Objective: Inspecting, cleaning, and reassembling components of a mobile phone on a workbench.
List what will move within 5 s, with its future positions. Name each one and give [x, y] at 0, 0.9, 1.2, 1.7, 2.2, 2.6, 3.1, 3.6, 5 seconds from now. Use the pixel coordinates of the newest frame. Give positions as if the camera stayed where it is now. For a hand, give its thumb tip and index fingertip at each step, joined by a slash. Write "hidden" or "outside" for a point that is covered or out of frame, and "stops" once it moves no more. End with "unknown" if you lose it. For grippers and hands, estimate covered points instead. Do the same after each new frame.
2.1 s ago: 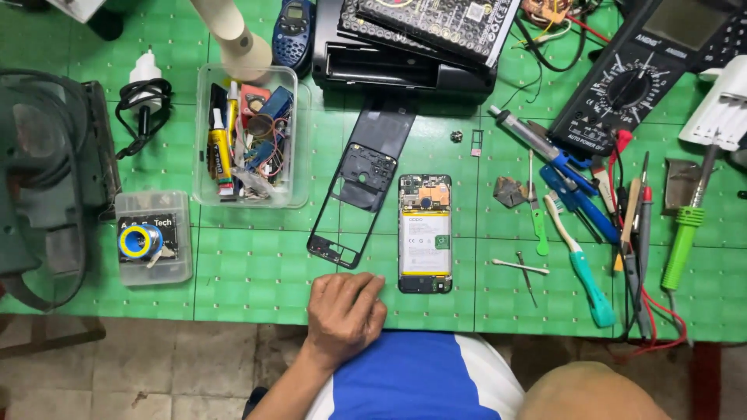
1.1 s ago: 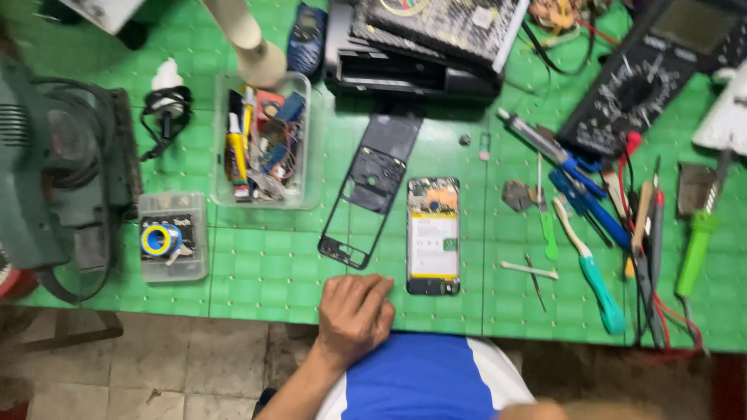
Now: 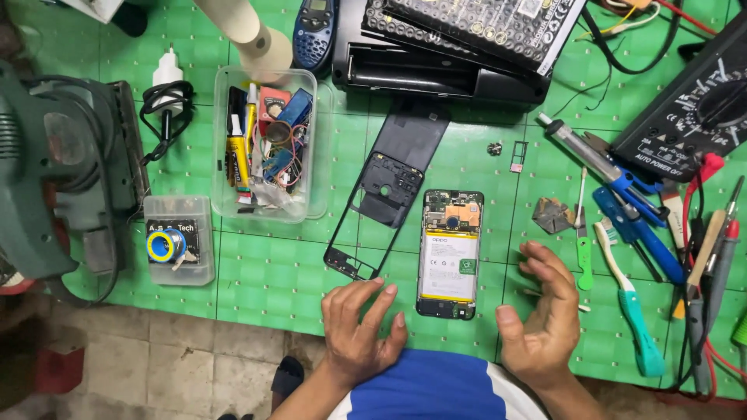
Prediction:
opened smartphone with exposed battery: [451, 254] [451, 254] [451, 254] [451, 254] [451, 254] [451, 254] [451, 254] [451, 254] [460, 271]
left hand: [400, 314]/[392, 290] [391, 320]/[391, 299] [388, 320]/[388, 299] [389, 318]/[388, 299] [389, 318]/[389, 298] [390, 316]/[390, 297] [393, 310]/[392, 292] [403, 311]/[395, 283] [438, 269]/[422, 225]
right hand: [505, 307]/[536, 267] [544, 300]/[580, 266] [558, 283]/[590, 249] [555, 282]/[586, 247] [556, 284]/[587, 250] [559, 278]/[585, 245] [555, 257]/[570, 235] [524, 261]/[526, 240] [481, 277]/[472, 277]

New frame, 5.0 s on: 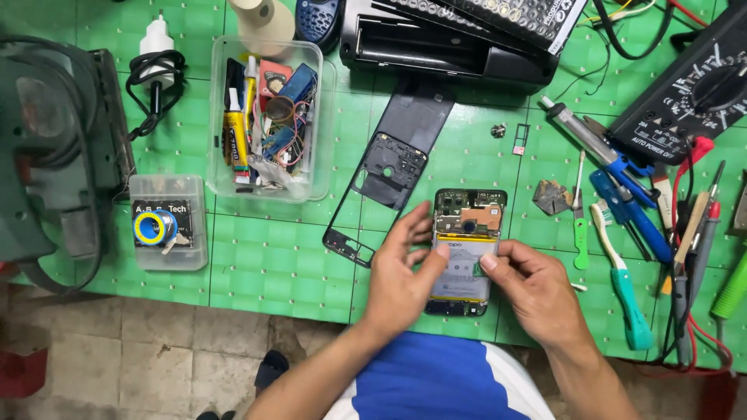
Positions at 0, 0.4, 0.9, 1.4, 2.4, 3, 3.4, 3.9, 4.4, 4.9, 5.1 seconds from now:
opened smartphone with exposed battery: [465, 252] [460, 257] [458, 257] [458, 258] [465, 273] [467, 276] [467, 278] [467, 278] [467, 280] [466, 274] [466, 274]
left hand: [447, 249]/[428, 206] [448, 235]/[451, 221] [454, 235]/[453, 217] [453, 236]/[452, 217] [461, 251]/[461, 227] [466, 258]/[468, 233] [464, 258]/[469, 233] [461, 259]/[468, 234] [461, 260]/[467, 236] [470, 264]/[465, 232] [471, 264]/[464, 232]
right hand: [486, 257]/[476, 259] [480, 262]/[473, 266] [475, 263]/[471, 269] [475, 264]/[468, 268] [474, 259]/[497, 199] [475, 261]/[482, 210] [472, 260]/[479, 215] [474, 261]/[482, 218] [478, 263]/[487, 208] [502, 262]/[508, 206] [494, 260]/[499, 208]

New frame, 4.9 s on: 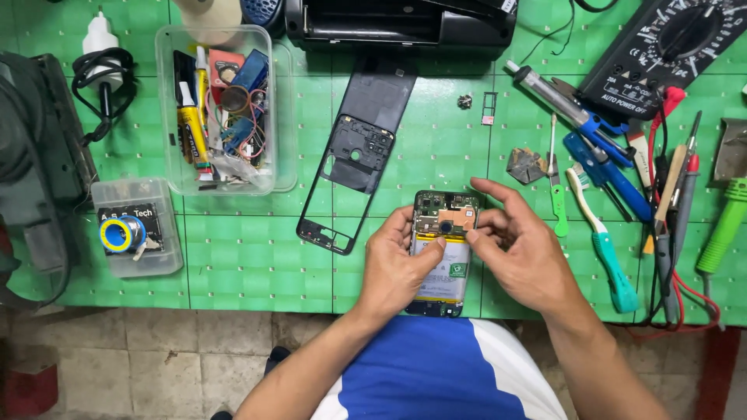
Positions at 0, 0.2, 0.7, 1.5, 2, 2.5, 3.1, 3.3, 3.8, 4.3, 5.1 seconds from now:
left hand: [444, 242]/[437, 210] [445, 242]/[436, 211] [444, 241]/[433, 214] [448, 240]/[433, 216] [446, 242]/[431, 216] [446, 242]/[432, 218] [446, 242]/[432, 219] [445, 243]/[431, 219] [450, 242]/[435, 219] [432, 226]/[432, 217] [429, 207]/[434, 191]
right hand: [476, 237]/[478, 180] [467, 236]/[468, 182] [463, 234]/[463, 188] [460, 238]/[462, 192] [462, 238]/[462, 192] [461, 239]/[462, 191] [460, 241]/[459, 194] [460, 237]/[459, 194] [466, 221]/[459, 198] stops

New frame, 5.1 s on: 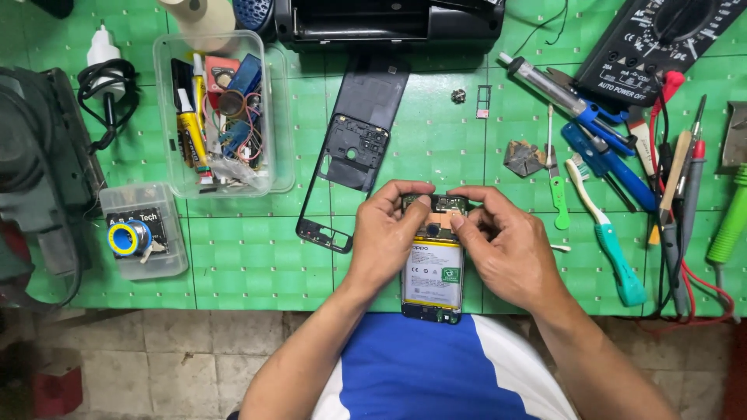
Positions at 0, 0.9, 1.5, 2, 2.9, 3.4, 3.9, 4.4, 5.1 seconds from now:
opened smartphone with exposed battery: [433, 258] [434, 259] [433, 262] [434, 265] [439, 243] [433, 238] [435, 242] [433, 235] [436, 221]
left hand: [424, 203]/[430, 188] [426, 205]/[426, 191] [432, 197]/[434, 197] [429, 203]/[431, 196] [435, 259]/[430, 222] [427, 254]/[425, 226] [434, 257]/[432, 227] [434, 250]/[426, 225] [423, 229]/[423, 211]
right hand: [458, 219]/[451, 197] [457, 220]/[450, 199] [457, 222]/[448, 199] [458, 227]/[451, 203] [468, 200]/[466, 173] [457, 212]/[459, 164] [459, 217]/[463, 166] [519, 239]/[521, 214] [551, 274]/[546, 264]

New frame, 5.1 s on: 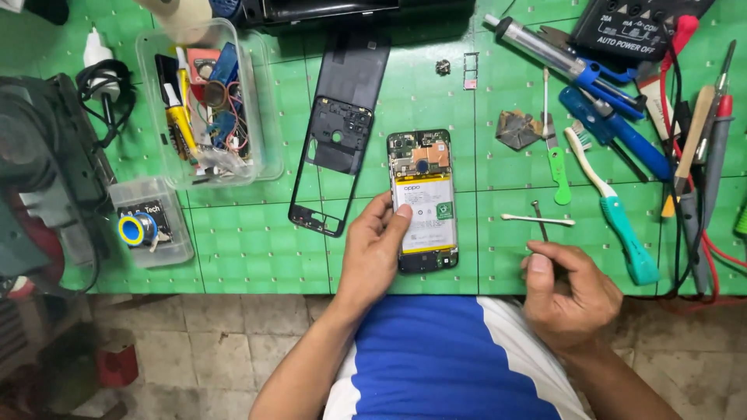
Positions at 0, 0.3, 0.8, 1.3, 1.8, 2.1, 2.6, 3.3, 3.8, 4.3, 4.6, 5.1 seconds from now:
opened smartphone with exposed battery: [423, 201] [425, 200] [424, 202] [423, 204] [425, 203] [425, 202] [423, 202] [425, 202] [424, 200] [423, 202] [420, 204] [372, 235]
blue precision screwdriver with silver tip: [636, 144] [636, 144] [636, 144] [636, 144] [636, 144] [636, 144] [636, 144] [635, 140] [627, 130] [653, 121] [599, 173] [483, 198]
white cotton swab: [538, 219] [538, 219] [534, 221] [571, 211] [577, 195] stops
thin dark metal pick: [540, 223] [540, 223] [540, 223] [568, 216] [579, 213] stops
left hand: [408, 210]/[411, 191] [395, 205]/[398, 187] [391, 206]/[397, 186] [393, 211]/[397, 188] [397, 212]/[399, 189] [400, 212]/[400, 189] [395, 213]/[395, 191] [399, 213]/[397, 191] [404, 213]/[400, 188] [409, 219]/[400, 190] [407, 221]/[398, 193] [358, 257]/[348, 224]
right hand: [541, 252]/[538, 242] [586, 252]/[582, 240] [554, 239]/[567, 225] [580, 218]/[581, 220] [622, 201]/[629, 196] [652, 180]/[655, 169] outside [657, 147]/[663, 138] [641, 143]/[638, 127] [657, 136]/[675, 112] [586, 189]/[610, 159] [475, 222]/[501, 193]

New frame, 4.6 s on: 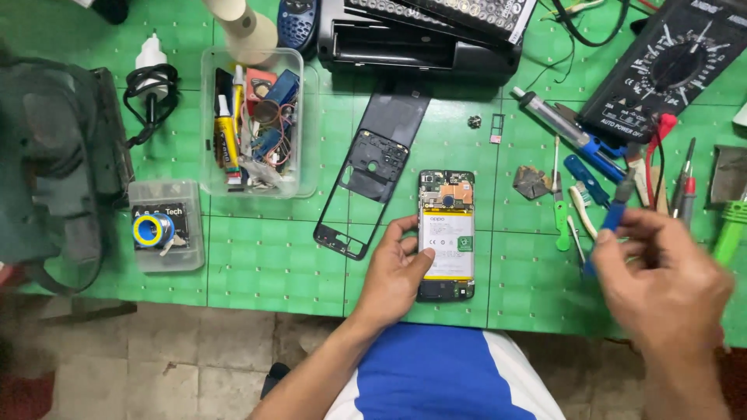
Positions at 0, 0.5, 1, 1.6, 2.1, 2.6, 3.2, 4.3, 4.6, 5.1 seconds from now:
opened smartphone with exposed battery: [446, 236] [403, 259] [332, 258] [312, 258] [319, 250] [343, 239] [356, 238] [419, 226] stops
black plastic phone midframe: [361, 195] [361, 195] [368, 196] [372, 199] [409, 222] [428, 230] [426, 226] [427, 227] [426, 229] hidden
blue precision screwdriver with silver tip: [610, 224] [503, 237] [503, 228] stops
left hand: [433, 250]/[424, 223] [388, 279]/[379, 247] [312, 280]/[306, 244] [291, 273]/[292, 246] [298, 261]/[308, 237] [302, 244]/[332, 218] [353, 267]/[346, 202] [435, 249]/[381, 190] stops
right hand: [602, 236]/[622, 214] [495, 257]/[520, 234] [382, 235]/[398, 246] [378, 227]/[394, 240] [431, 248]/[440, 262] [454, 256]/[463, 272] [453, 254]/[461, 268] [442, 251]/[449, 268] stops

